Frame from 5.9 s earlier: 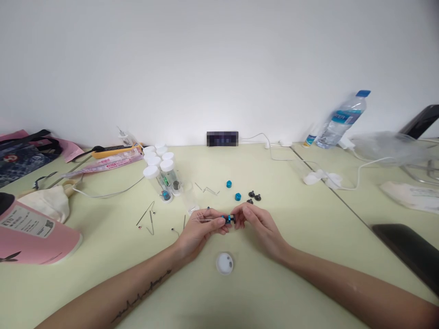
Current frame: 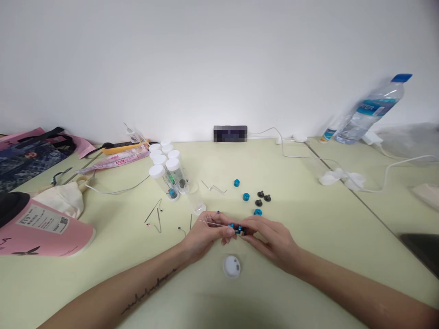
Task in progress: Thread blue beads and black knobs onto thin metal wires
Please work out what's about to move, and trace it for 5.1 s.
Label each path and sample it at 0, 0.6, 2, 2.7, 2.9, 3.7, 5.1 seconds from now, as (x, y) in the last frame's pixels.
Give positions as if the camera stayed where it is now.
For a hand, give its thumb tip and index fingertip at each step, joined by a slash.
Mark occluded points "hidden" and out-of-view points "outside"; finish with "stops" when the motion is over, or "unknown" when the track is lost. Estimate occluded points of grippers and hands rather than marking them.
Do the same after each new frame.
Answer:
right hand: (247, 236)/(236, 226) (248, 237)/(237, 227) (245, 235)/(243, 230) (245, 234)/(244, 232) (245, 233)/(245, 233) (245, 229)/(248, 237) (244, 234)/(247, 239)

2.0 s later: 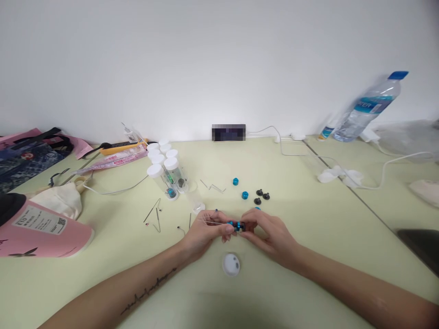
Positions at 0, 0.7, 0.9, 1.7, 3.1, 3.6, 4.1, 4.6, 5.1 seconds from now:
right hand: (244, 233)/(241, 228) (244, 232)/(243, 230) (244, 231)/(244, 231) (244, 227)/(247, 235) (243, 232)/(245, 237) (240, 235)/(246, 234) (242, 231)/(242, 228) (252, 221)/(241, 224) (258, 217)/(243, 223)

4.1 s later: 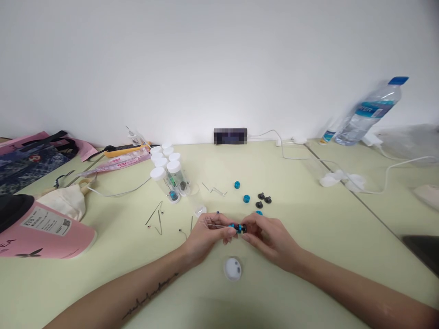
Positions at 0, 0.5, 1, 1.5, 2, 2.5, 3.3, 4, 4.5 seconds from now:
right hand: (244, 234)/(244, 232) (254, 225)/(243, 228) (259, 221)/(245, 227) (261, 220)/(244, 227) (262, 224)/(242, 226) (261, 223)/(242, 226) (243, 231)/(244, 231) (243, 232)/(251, 237) (241, 235)/(249, 235)

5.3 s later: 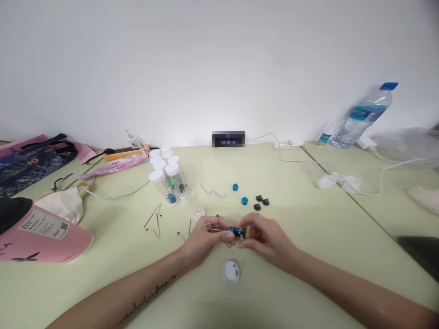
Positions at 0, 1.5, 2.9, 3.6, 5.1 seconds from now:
right hand: (238, 240)/(243, 232) (240, 234)/(251, 243) (242, 230)/(252, 249) (242, 228)/(249, 243) (241, 236)/(246, 234)

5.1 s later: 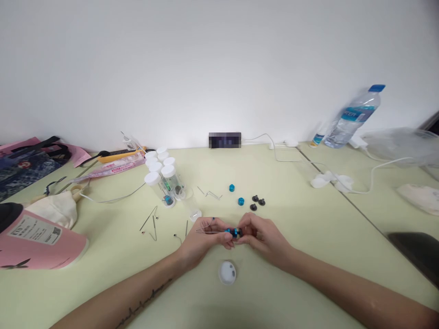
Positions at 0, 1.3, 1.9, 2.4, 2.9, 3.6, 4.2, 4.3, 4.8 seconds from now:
right hand: (238, 236)/(243, 234) (236, 234)/(244, 239) (236, 237)/(240, 236) (237, 233)/(240, 240) (247, 220)/(241, 236) (236, 231)/(240, 235) stops

